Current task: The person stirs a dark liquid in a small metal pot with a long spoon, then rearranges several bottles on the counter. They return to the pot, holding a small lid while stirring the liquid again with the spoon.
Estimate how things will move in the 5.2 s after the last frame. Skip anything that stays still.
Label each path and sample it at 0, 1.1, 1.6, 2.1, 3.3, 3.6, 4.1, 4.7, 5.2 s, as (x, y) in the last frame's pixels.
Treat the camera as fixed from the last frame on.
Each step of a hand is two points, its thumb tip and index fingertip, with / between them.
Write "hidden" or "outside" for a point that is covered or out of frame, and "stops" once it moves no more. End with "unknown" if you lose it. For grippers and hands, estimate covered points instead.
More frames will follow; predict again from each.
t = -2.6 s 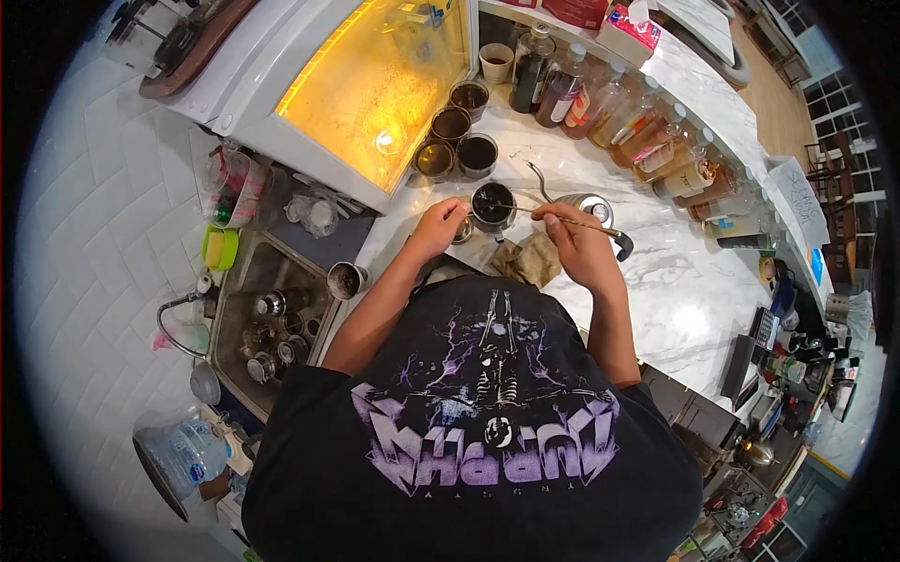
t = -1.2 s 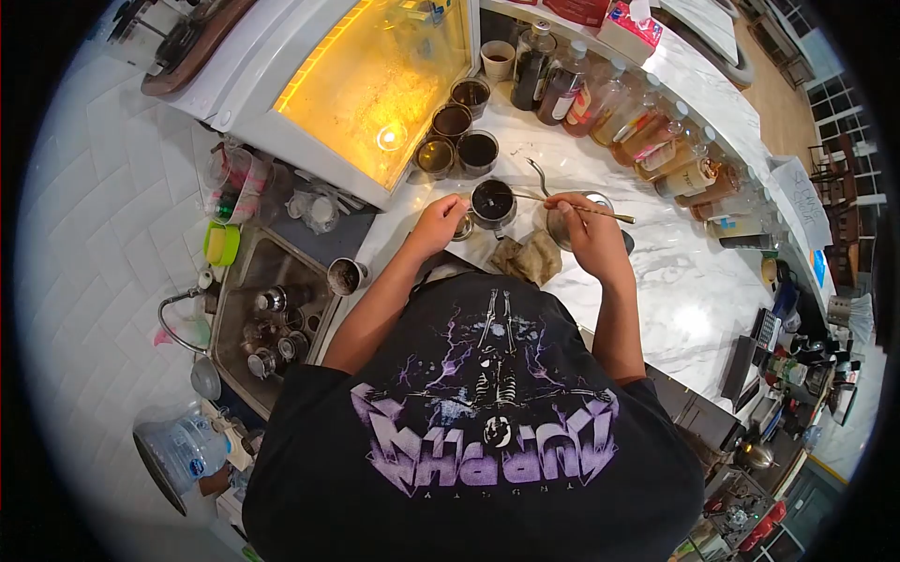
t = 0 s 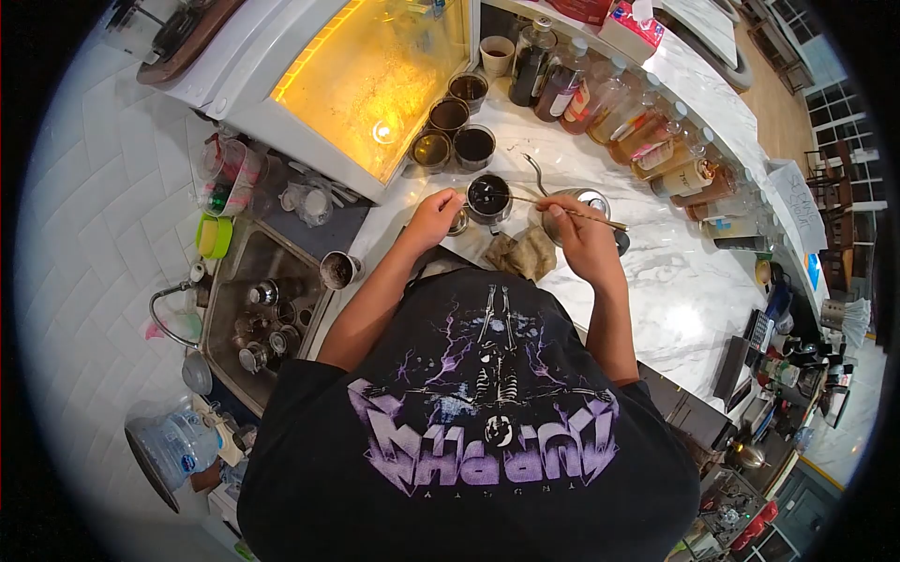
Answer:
long twisted metal bar spoon: (565, 211) (556, 220) (548, 217) (528, 205) (557, 209) (541, 210) (543, 197) (542, 207) (545, 181)
right hand: (552, 210)/(544, 209) (545, 218)/(538, 216) (531, 215)/(529, 214) (514, 201)/(514, 200) (539, 205)/(536, 203) (526, 206)/(529, 204) (518, 193)/(517, 195) (519, 199)/(531, 201) (530, 175)/(529, 178)

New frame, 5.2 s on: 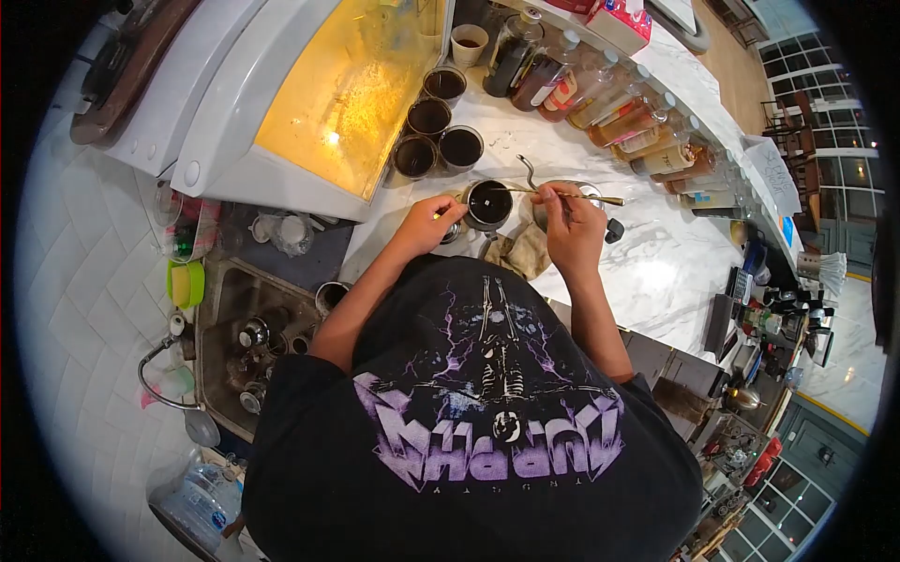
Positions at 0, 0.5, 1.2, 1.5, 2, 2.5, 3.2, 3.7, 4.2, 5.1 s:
long twisted metal bar spoon: (560, 194) (555, 210) (553, 212) (552, 188) (551, 212) (553, 211) (550, 201) (554, 204) (555, 203) (561, 215)
right hand: (544, 189)/(542, 190) (533, 203)/(537, 207) (539, 202)/(541, 211) (540, 181)/(537, 190) (530, 201)/(528, 211) (538, 198)/(536, 209) (534, 194)/(528, 204) (541, 192)/(535, 205) (543, 192)/(538, 200) (558, 202)/(556, 214)

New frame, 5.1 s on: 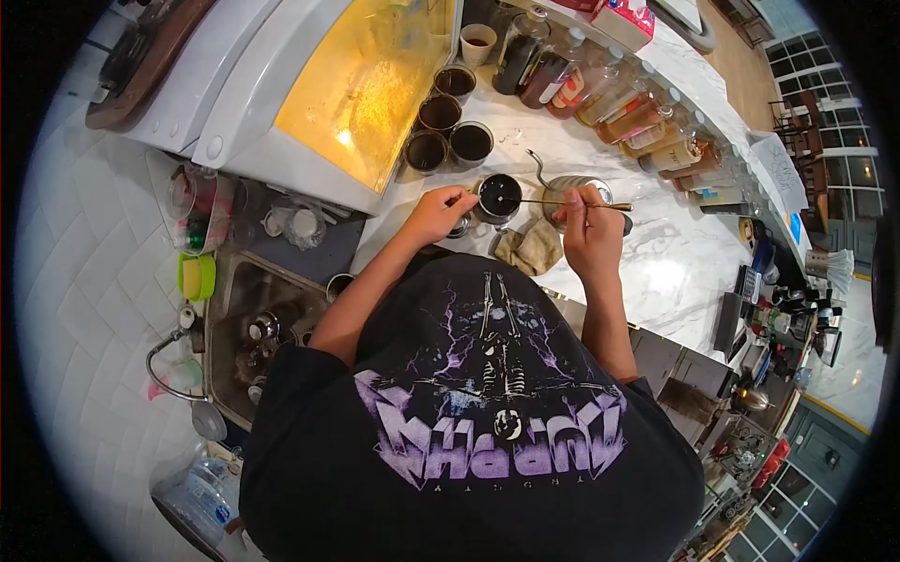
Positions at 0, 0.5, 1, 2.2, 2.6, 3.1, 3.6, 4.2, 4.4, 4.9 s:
long twisted metal bar spoon: (570, 204) (573, 197) (586, 205) (583, 220) (577, 218) (578, 214) (575, 216) (577, 216) (568, 219) (577, 212)
right hand: (566, 191)/(564, 204) (576, 185)/(564, 198) (579, 200)/(562, 205) (568, 216)/(566, 213) (563, 214)/(557, 208) (564, 208)/(556, 204) (559, 211)/(550, 206) (565, 213)/(558, 210) (553, 214)/(546, 209) (564, 210)/(558, 207)

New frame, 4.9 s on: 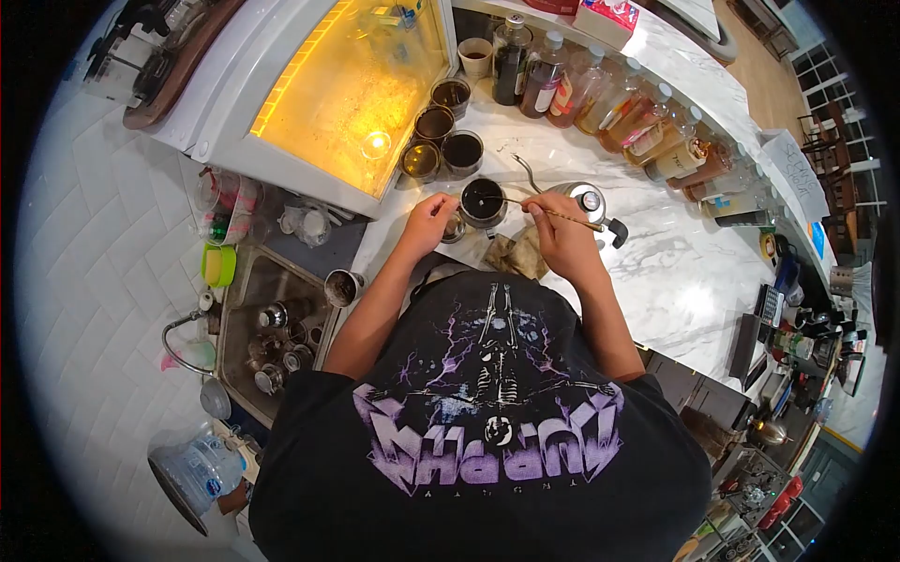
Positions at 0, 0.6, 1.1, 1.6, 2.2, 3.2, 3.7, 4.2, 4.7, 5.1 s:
long twisted metal bar spoon: (547, 211) (543, 211) (543, 208) (552, 206) (539, 212) (548, 189) (549, 195) (559, 198) (542, 191) (536, 200)
right hand: (531, 208)/(528, 206) (524, 208)/(520, 204) (529, 206)/(524, 203) (535, 206)/(531, 202) (522, 210)/(520, 206) (531, 187)/(525, 195) (532, 192)/(526, 200) (541, 194)/(533, 201) (520, 192)/(515, 201) (521, 197)/(519, 199)

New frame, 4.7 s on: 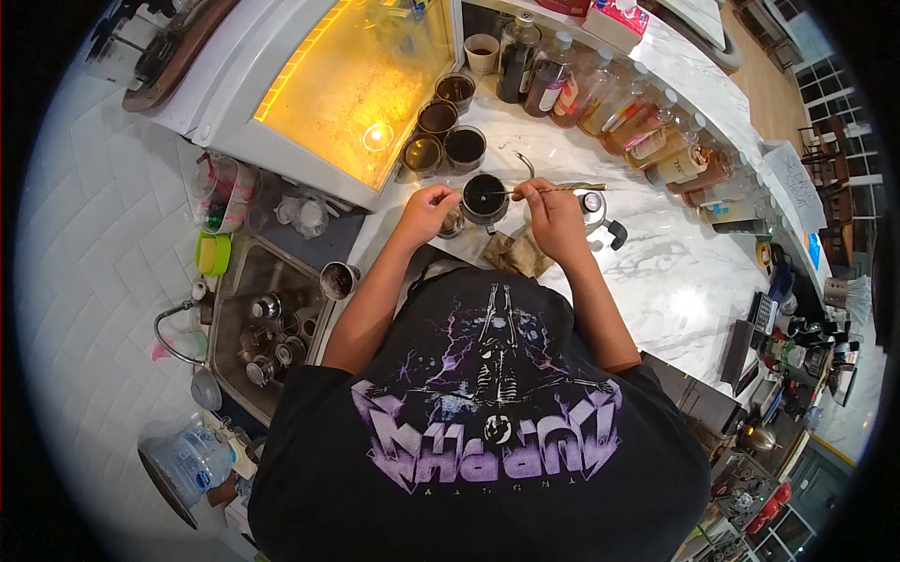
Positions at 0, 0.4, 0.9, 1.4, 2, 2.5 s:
long twisted metal bar spoon: (546, 190) (540, 198) (548, 195) (527, 194) (515, 204) (523, 211)
right hand: (524, 190)/(519, 198) (525, 195)/(522, 197) (528, 191)/(523, 201) (505, 193)/(503, 198) (496, 199)/(493, 200) (505, 207)/(502, 203)

